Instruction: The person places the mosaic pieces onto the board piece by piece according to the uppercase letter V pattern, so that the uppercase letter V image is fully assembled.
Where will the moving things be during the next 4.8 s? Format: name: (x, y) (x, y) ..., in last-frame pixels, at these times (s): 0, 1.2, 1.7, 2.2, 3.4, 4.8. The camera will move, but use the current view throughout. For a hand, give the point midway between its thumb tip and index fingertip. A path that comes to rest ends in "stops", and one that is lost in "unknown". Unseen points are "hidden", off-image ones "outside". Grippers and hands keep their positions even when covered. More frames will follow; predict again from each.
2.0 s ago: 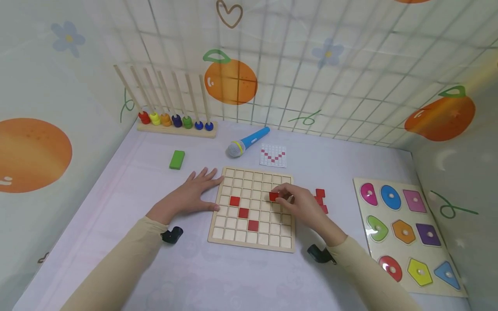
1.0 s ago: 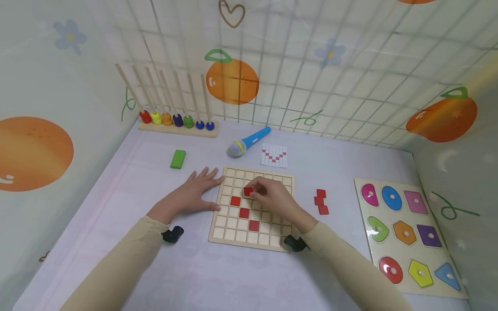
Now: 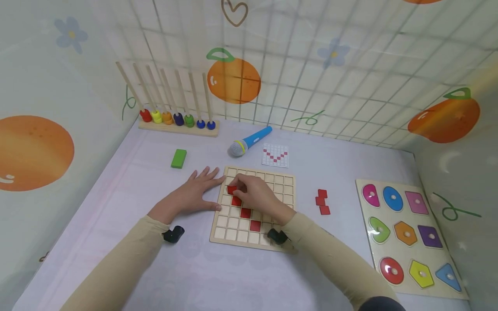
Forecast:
right hand: (230, 189) (228, 189) (236, 188) (251, 194) (298, 199) (321, 210)

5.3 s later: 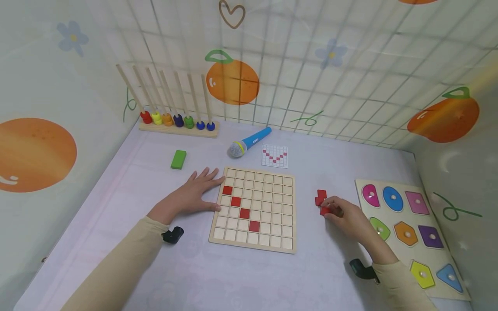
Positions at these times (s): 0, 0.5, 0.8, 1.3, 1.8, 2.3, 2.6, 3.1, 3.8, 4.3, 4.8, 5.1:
red square mosaic tile: (324, 211) (324, 211) (324, 210) (320, 206) (314, 206) (304, 208) (299, 209) (292, 212) (276, 216) (270, 217) (266, 217) (266, 217)
right hand: (321, 211) (321, 210) (322, 208) (319, 206) (313, 206) (303, 208) (299, 209) (291, 212) (274, 217) (268, 218) (264, 218) (263, 217)

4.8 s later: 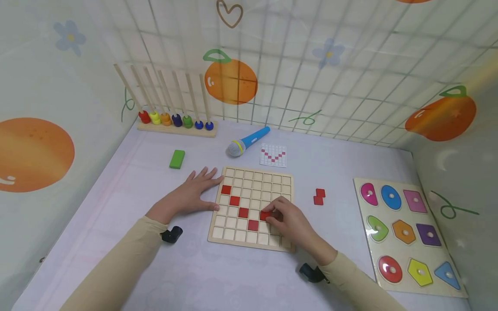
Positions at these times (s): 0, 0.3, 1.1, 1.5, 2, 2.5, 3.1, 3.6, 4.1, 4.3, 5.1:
right hand: (263, 217) (262, 216) (263, 215) (268, 214) (281, 211) (299, 209) (315, 204) (314, 203) stops

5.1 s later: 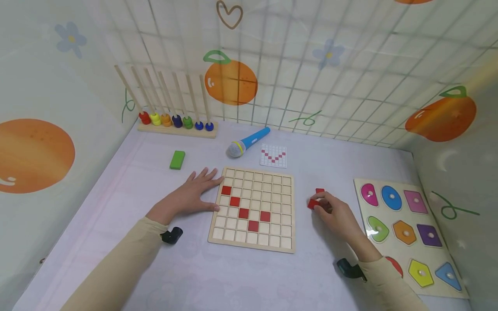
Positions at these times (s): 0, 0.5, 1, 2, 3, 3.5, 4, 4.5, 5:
red square mosaic tile: (312, 204) (308, 203) (299, 206) (280, 207) (276, 207) stops
right hand: (312, 203) (308, 203) (299, 205) (280, 207) (274, 208) (273, 208) (273, 208) (278, 207) (287, 208)

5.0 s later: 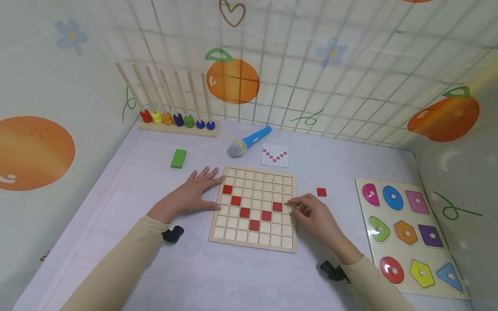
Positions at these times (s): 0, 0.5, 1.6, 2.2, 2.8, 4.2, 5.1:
red square mosaic tile: (321, 192) (321, 192) (321, 192) (322, 194) (320, 194) (301, 198) (288, 198)
right hand: (289, 208) (302, 204) (318, 192) (320, 195) (319, 194) (301, 197) (288, 198)

